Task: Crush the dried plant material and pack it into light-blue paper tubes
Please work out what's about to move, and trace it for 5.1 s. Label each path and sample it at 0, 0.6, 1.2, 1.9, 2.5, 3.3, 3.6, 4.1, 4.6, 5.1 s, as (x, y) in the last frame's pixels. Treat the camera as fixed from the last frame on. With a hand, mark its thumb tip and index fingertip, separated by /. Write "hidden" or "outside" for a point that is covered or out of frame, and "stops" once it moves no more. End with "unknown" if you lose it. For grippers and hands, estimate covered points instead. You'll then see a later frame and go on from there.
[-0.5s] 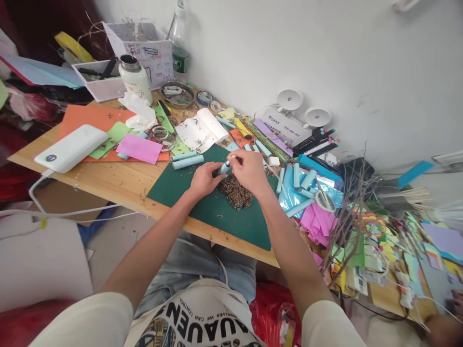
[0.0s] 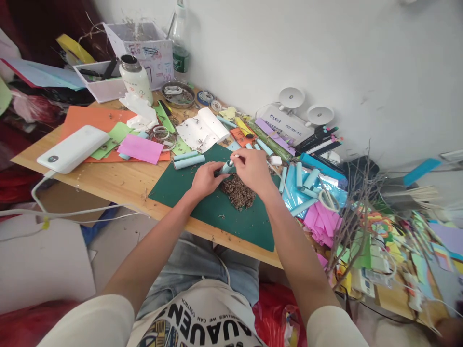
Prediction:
white pen: (234, 158) (237, 155) (240, 158) (254, 156) (262, 194) (260, 207) stops
right hand: (234, 156)/(230, 164) (233, 156)/(230, 164) (233, 156)/(229, 162) (256, 150)/(250, 156) (258, 209)/(256, 205) (260, 189)/(256, 186) (263, 189)/(257, 184) (255, 173)/(255, 171) (235, 166)/(228, 162) (246, 166)/(234, 162)

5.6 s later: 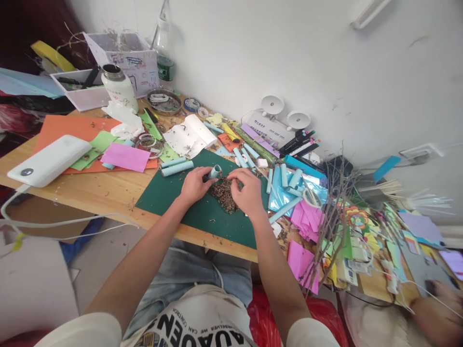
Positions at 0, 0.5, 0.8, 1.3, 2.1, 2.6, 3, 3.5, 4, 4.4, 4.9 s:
right hand: (235, 179)/(227, 179) (229, 170)/(219, 174) (226, 173)/(216, 172) (239, 177)/(231, 175) (244, 190)/(242, 192) (241, 190)/(236, 186) (238, 190)/(236, 183) (235, 168)/(230, 168) (222, 173)/(217, 172) (217, 170)/(216, 161) (222, 178)/(222, 170)

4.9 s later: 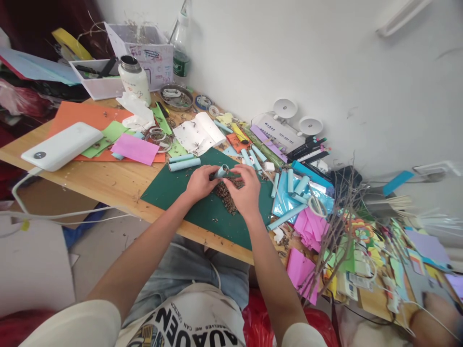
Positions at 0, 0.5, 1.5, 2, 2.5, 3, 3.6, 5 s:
right hand: (229, 178)/(229, 170) (230, 195)/(226, 192) (223, 192)/(225, 187) (245, 172)/(239, 169) (233, 171)/(227, 168) (233, 171)/(231, 155) (234, 173)/(225, 176) (226, 174)/(226, 172)

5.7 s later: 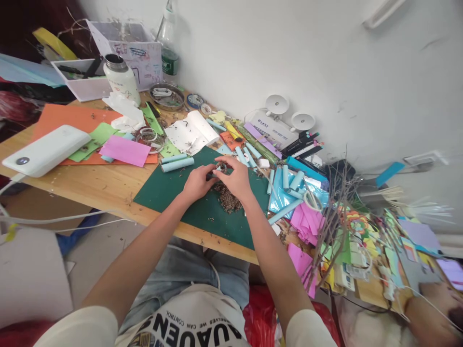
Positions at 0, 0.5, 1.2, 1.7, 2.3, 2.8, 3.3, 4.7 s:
white pen: hidden hidden hidden hidden hidden (246, 198) (253, 154) (226, 162)
right hand: (216, 170)/(214, 161) (219, 170)/(221, 164) (216, 174)/(212, 161) (222, 168)/(228, 161) (231, 168)/(227, 166) (248, 194)/(247, 195) (255, 152)/(254, 151) (225, 163)/(222, 169)

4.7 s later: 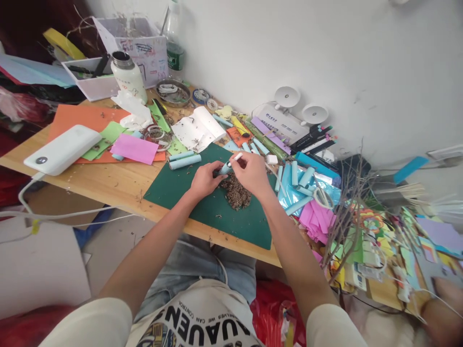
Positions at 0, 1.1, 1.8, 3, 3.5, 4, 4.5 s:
white pen: (236, 158) (235, 159) (236, 157) (272, 164) (257, 192) (254, 189) hidden
right hand: (235, 160)/(232, 166) (234, 160)/(231, 166) (234, 158)/(231, 163) (274, 160)/(268, 161) (266, 207)/(254, 196) (261, 194)/(252, 188) (252, 182)/(245, 180)

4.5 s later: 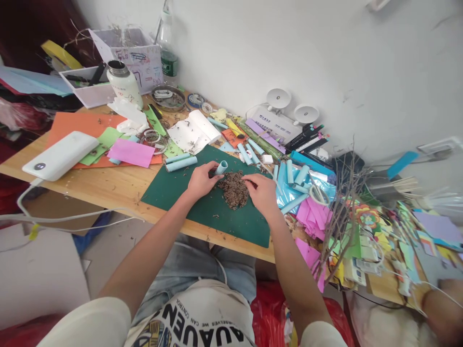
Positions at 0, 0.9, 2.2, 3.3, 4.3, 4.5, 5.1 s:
right hand: (246, 181)/(240, 180) (236, 166)/(225, 164) (246, 181)/(239, 180) (243, 180)/(236, 181) (230, 163)/(225, 163) (225, 166)/(222, 161) (251, 169)/(245, 166)

